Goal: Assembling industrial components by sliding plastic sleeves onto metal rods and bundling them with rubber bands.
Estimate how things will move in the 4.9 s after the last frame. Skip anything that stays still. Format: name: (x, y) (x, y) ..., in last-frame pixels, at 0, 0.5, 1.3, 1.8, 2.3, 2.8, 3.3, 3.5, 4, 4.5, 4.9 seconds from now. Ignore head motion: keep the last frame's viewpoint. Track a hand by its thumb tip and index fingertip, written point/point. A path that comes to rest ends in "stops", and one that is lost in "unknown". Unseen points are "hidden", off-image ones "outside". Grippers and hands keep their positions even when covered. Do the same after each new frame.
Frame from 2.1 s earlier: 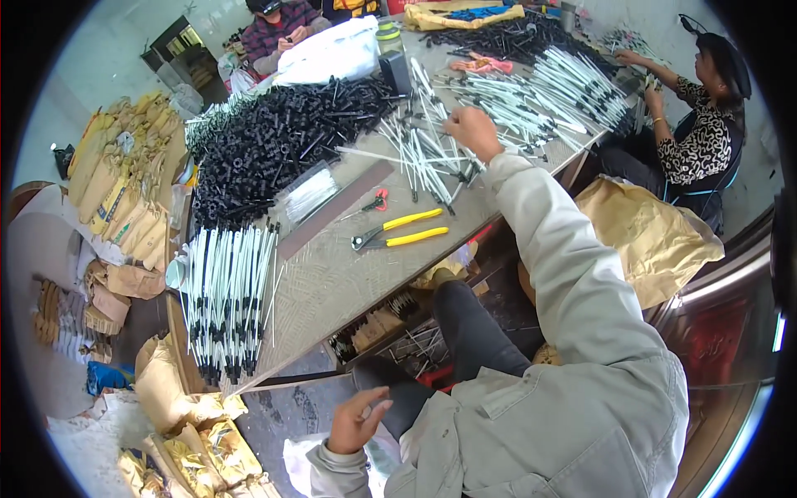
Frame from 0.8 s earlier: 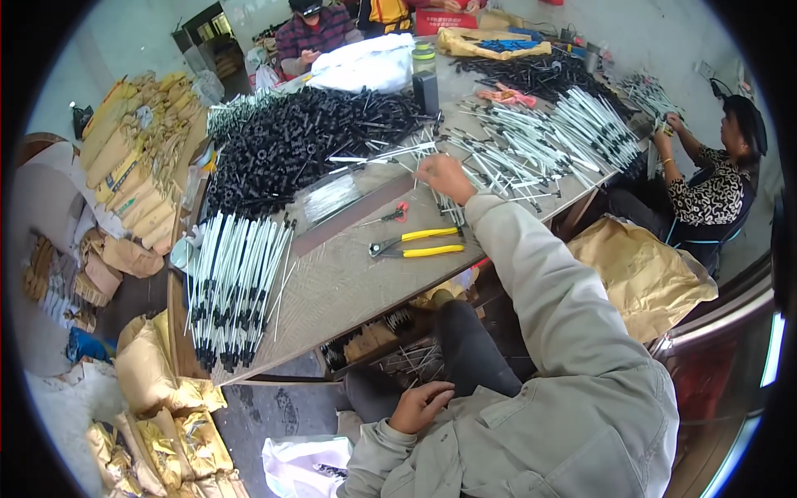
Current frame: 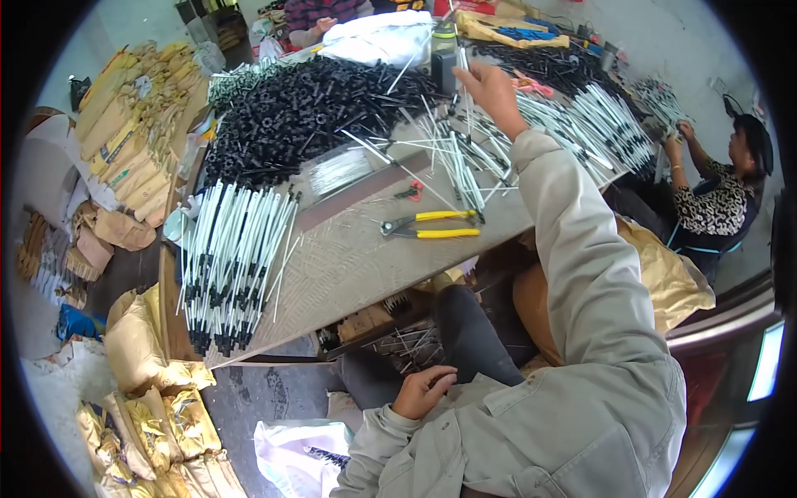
bunch of white rods with black fittings: (466, 93) (616, 237) (382, 331) (418, 333) (406, 311) (398, 327) (430, 331) (447, 332) (420, 376) (401, 338) (374, 352)
left hand: (450, 380)/(453, 372) (437, 335)/(441, 317) (357, 321)/(358, 298) (411, 314)/(423, 304) (384, 287)/(395, 272) (371, 299)/(371, 292) (402, 310)/(419, 303) (432, 305)/(444, 297) (398, 354)/(397, 339) (391, 320)/(401, 310) (337, 335)/(337, 314)
right hand: (455, 73)/(465, 81) (618, 226)/(604, 217) (405, 174)/(417, 168) (525, 128)/(514, 137) (448, 317)/(444, 321) (576, 182)/(578, 183) (582, 216)/(579, 226) (565, 288)/(560, 286) (532, 312)/(530, 302) (480, 386)/(474, 374) (494, 264)/(490, 274)

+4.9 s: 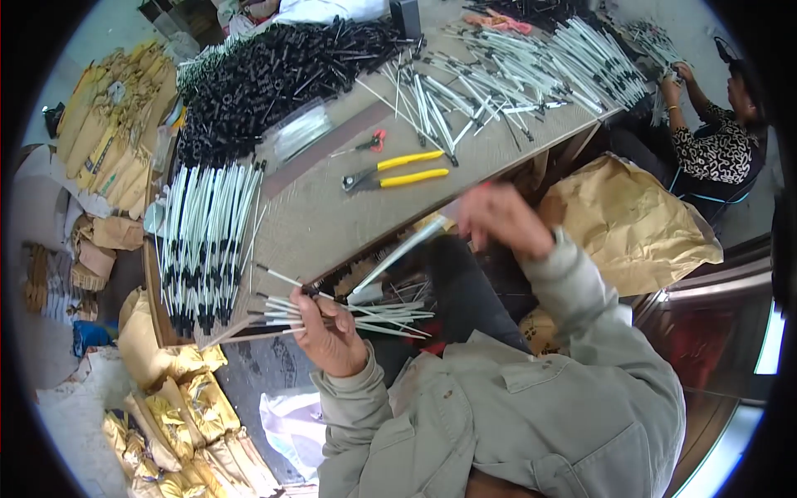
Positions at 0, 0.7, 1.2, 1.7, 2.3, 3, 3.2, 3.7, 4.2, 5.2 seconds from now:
bunch of white rods with black fittings: (339, 316) (399, 315) (369, 273) (342, 288) (397, 304) (390, 292) (398, 288) (387, 259) (363, 296) (352, 289)
left hand: (298, 302)/(299, 280) (392, 303)/(419, 310) (348, 256)/(365, 232) (322, 274)/(320, 257) (395, 290)/(410, 284) (383, 267)/(396, 251) (390, 264)/(401, 245) (386, 248)/(383, 226) (348, 282)/(357, 263) (322, 271)/(342, 257)
right hand: (465, 210)/(462, 222) (455, 33)/(455, 36) (473, 244)/(476, 240) (417, 142)/(418, 138) (428, 91)/(434, 85) (470, 87)/(476, 81) (489, 99)/(493, 91) (427, 255)/(426, 241) (432, 96)/(447, 94) (434, 98)/(440, 95)

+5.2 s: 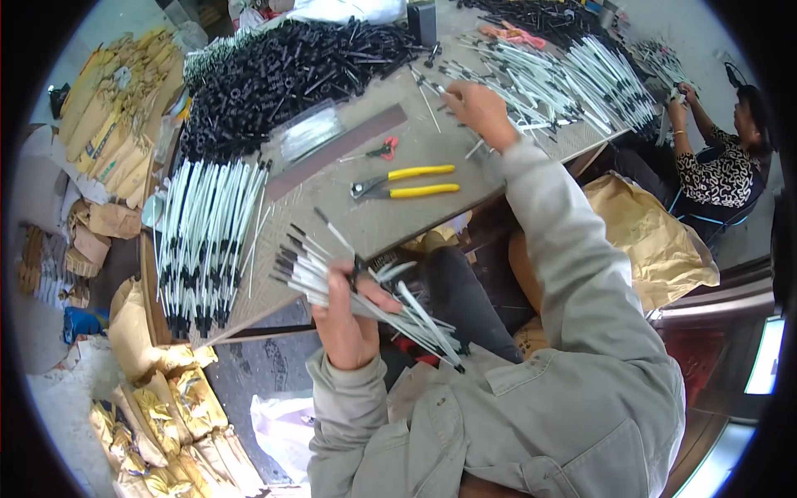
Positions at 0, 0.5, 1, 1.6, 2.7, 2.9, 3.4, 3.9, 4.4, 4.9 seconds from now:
bunch of white rods with black fittings: (361, 296) (351, 299) (361, 278) (357, 310) (346, 309) (323, 318) (322, 326) (313, 342) (343, 314) (356, 337)
left hand: (332, 278)/(353, 264) (350, 283)/(346, 261) (356, 270)/(360, 246) (346, 306)/(333, 282) (321, 284)/(318, 265) (305, 295)/(304, 274) (301, 327)/(306, 304) (305, 322)/(311, 303) (332, 317)/(336, 299) (385, 340)/(380, 324)
right hand: (449, 109)/(455, 106) (497, 95)/(504, 94) (439, 304)/(442, 294) (484, 93)/(494, 94) (407, 259)/(419, 263) (395, 308)/(405, 312) (401, 324)/(404, 329) (399, 372)/(391, 360) (388, 303)/(391, 300) (403, 309)/(380, 291)

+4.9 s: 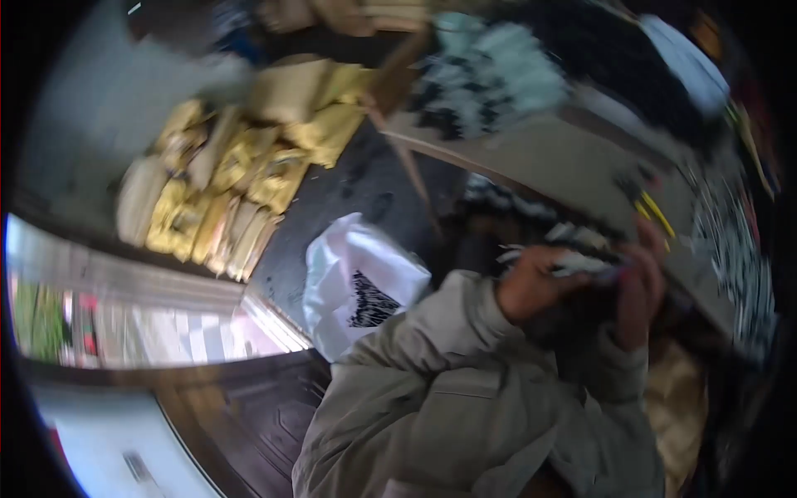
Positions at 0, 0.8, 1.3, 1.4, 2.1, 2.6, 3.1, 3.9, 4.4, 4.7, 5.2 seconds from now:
bunch of white rods with black fittings: (573, 259) (631, 292) (639, 283) (632, 270) (637, 257) (621, 251) (579, 233) (586, 288) (577, 233) (576, 232) (596, 209)
left hand: (586, 282)/(595, 269) (625, 314)/(634, 306) (638, 306)/(647, 296) (640, 296)/(648, 286) (645, 282)/(655, 274) (630, 286)/(642, 278) (644, 284)/(647, 269) (545, 347)/(572, 348) (572, 275)/(594, 268) (567, 276)/(589, 265) (595, 246)/(607, 241)
right hand: (628, 277)/(624, 251) (639, 299)/(646, 292) (655, 293)/(668, 280) (652, 307)/(666, 298) (675, 300)/(675, 300) (697, 232)/(680, 209) (585, 290)/(534, 280) (636, 263)/(591, 215) (645, 221)/(658, 188) (584, 234)/(581, 190) (620, 114)/(622, 116)

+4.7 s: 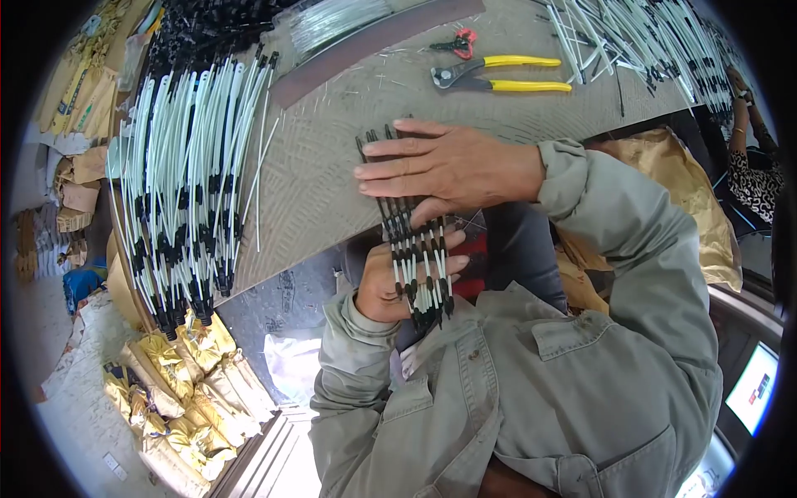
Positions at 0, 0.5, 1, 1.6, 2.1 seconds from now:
bunch of white rods with black fittings: (411, 237) (406, 192) (406, 207) (416, 219) (419, 212)
left hand: (448, 287)/(461, 258) (445, 245)/(456, 217) (437, 236)/(446, 197) (422, 220)/(431, 190) (425, 233)/(431, 197)
right hand: (422, 221)/(367, 186) (333, 11)/(338, 9) outside (485, 201)/(460, 194) (472, 214)/(451, 204)

